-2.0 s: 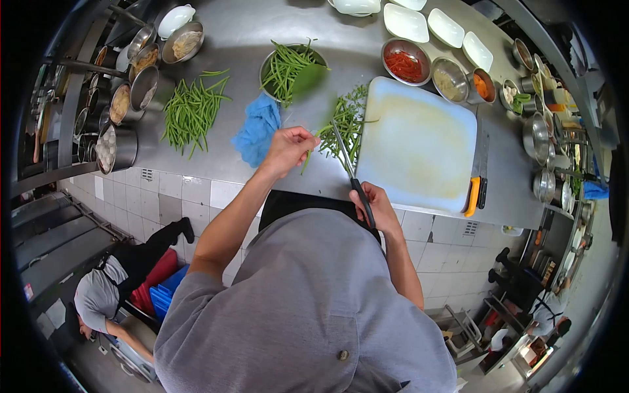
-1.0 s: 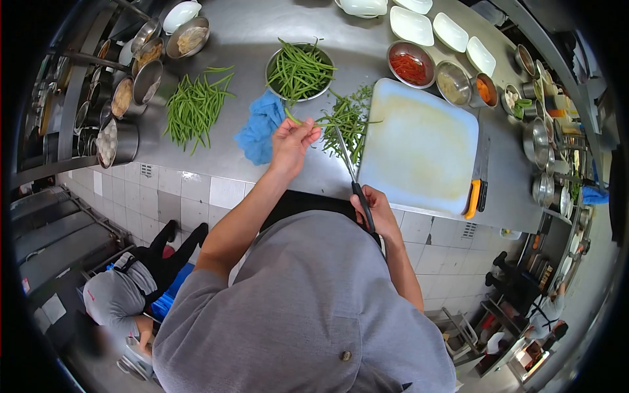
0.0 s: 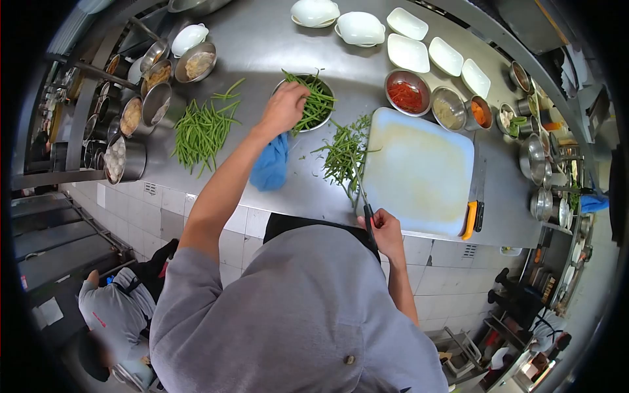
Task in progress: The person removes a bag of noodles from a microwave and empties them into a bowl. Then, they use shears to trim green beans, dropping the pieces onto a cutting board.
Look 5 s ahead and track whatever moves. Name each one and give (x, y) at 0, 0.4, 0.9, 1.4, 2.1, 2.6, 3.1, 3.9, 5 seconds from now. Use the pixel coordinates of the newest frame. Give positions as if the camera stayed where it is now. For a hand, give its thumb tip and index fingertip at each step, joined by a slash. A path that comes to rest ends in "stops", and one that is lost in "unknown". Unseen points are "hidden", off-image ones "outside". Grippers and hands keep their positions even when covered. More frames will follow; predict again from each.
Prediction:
green bean: hidden hidden (324, 149) (324, 171) (327, 144) hidden hidden hidden hidden
left hand: (300, 100)/(305, 94) (314, 91)/(318, 87) (328, 141)/(335, 140) (329, 165)/(332, 165) (327, 146)/(326, 147) (244, 131)/(242, 126) (237, 99)/(234, 89) (299, 96)/(304, 89) (331, 160)/(332, 156)

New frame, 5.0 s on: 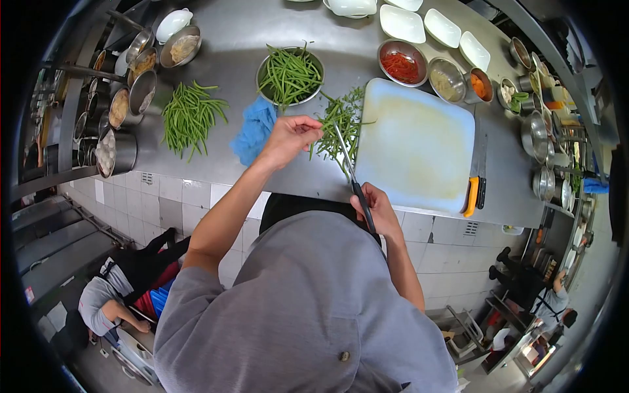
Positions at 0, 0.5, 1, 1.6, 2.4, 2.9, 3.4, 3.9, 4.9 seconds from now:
black-handled kitchen shears: (355, 182) (358, 186) (350, 181) (363, 183) (369, 185) (360, 181) stops
green bean: (313, 143) (302, 112) (306, 122) (201, 105) hidden hidden hidden hidden hidden
green bean: hidden hidden hidden hidden hidden (303, 126) (316, 150) (303, 113) (281, 124)
left hand: (321, 133)/(323, 129) (306, 119)/(306, 117) (304, 122)/(303, 123) (210, 100)/(204, 96) (269, 62)/(265, 60) (314, 109)/(317, 106) (327, 140)/(330, 139) (300, 105)/(296, 110) (275, 112)/(271, 114)
right hand: (349, 197)/(361, 204) (353, 199)/(362, 210) (347, 194)/(353, 204) (358, 196)/(370, 209) (363, 198)/(374, 211) (356, 196)/(367, 204) (355, 197)/(367, 209) stops

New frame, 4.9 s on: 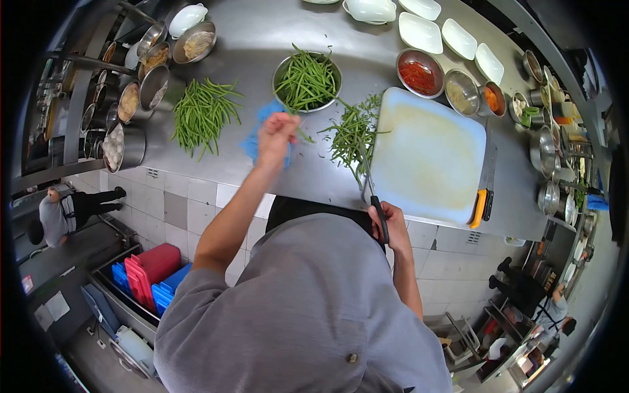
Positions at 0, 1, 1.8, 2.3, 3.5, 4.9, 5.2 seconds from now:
green bean: hidden hidden (325, 127) (335, 142) (307, 139) hidden hidden
green bean: hidden hidden hidden hidden hidden (289, 79) (301, 106)
left hand: (293, 118)/(289, 119) (275, 86)/(278, 80) (310, 133)/(312, 133) (319, 147)/(320, 147) (325, 139)/(323, 136) (282, 86)/(281, 80) (298, 99)/(303, 99)

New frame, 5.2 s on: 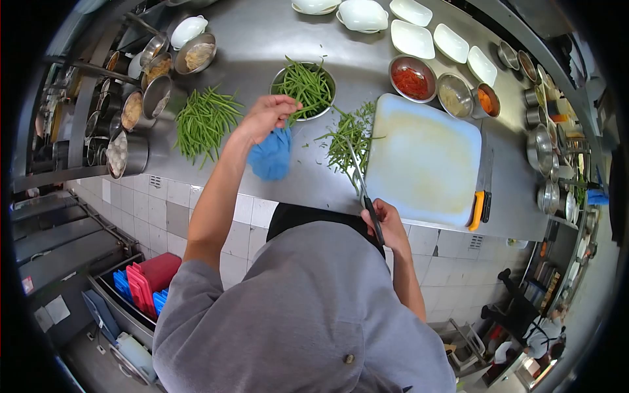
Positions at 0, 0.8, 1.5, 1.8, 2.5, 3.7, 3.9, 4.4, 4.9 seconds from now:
green bean: (297, 113) (327, 155) (326, 130) (325, 135) hidden hidden hidden hidden hidden
green bean: hidden hidden hidden hidden hidden (325, 78) (330, 114) (325, 159) (321, 125)
left hand: (294, 107)/(298, 107) (340, 153)/(337, 156) (324, 129)/(321, 131) (327, 137)/(323, 139) (270, 128)/(267, 123) (321, 90)/(324, 84) (328, 119)/(333, 114) (333, 154)/(338, 152) (321, 128)/(322, 127)

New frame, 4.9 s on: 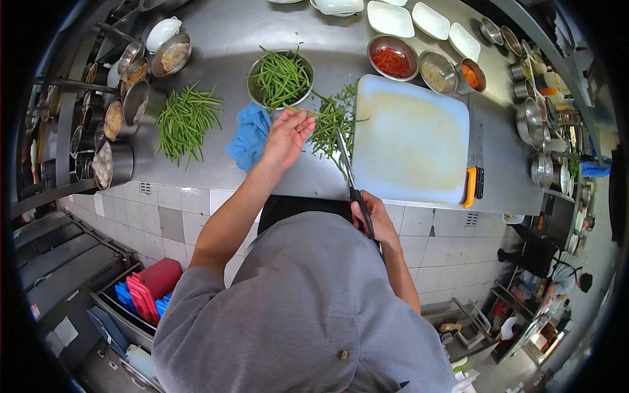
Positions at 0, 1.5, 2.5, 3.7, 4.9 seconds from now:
black-handled kitchen shears: (353, 189) (364, 185) (351, 177) (350, 179) (366, 180)
green bean: hidden hidden (307, 131) (310, 118) hidden
left hand: (300, 114)/(301, 113) (285, 87)/(282, 83) (308, 125)/(316, 122) (309, 119)/(308, 115) (271, 76)/(277, 71)
right hand: (349, 201)/(360, 212) (357, 199)/(371, 212) (345, 192)/(358, 200) (345, 193)/(355, 203) (359, 193)/(372, 205)

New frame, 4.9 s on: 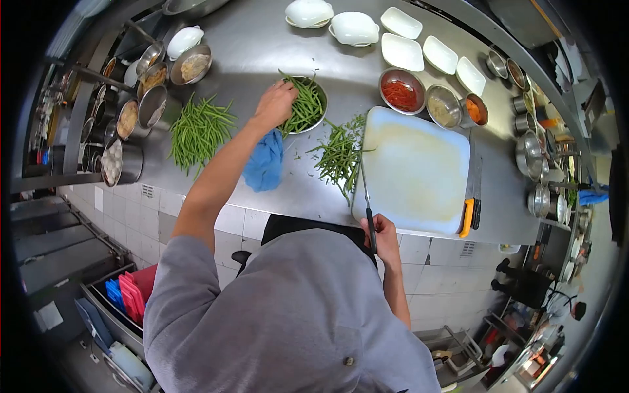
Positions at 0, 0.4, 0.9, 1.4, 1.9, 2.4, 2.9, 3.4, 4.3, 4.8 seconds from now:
black-handled kitchen shears: (369, 207) (360, 207) (354, 199) (359, 207) (353, 206) (353, 207) (358, 203) stops
green bean: hidden hidden (312, 133) (325, 150) (312, 137) (290, 137) hidden hidden hidden hidden
green bean: hidden hidden hidden hidden hidden hidden hidden hidden (305, 135) (323, 157)
left hand: (287, 101)/(294, 96) (287, 93)/(291, 88) (316, 136)/(320, 133) (324, 147)/(329, 144) (315, 138)/(316, 136) (295, 143)/(294, 139) (282, 115)/(287, 109) (291, 113)/(296, 108) (307, 139)/(309, 137) (318, 160)/(321, 158)
right hand: (361, 220)/(372, 231) (354, 223)/(369, 232) (348, 214)/(362, 222) (353, 220)/(367, 231) (348, 220)/(359, 229) (348, 219)/(362, 230) (353, 215)/(367, 227) stops

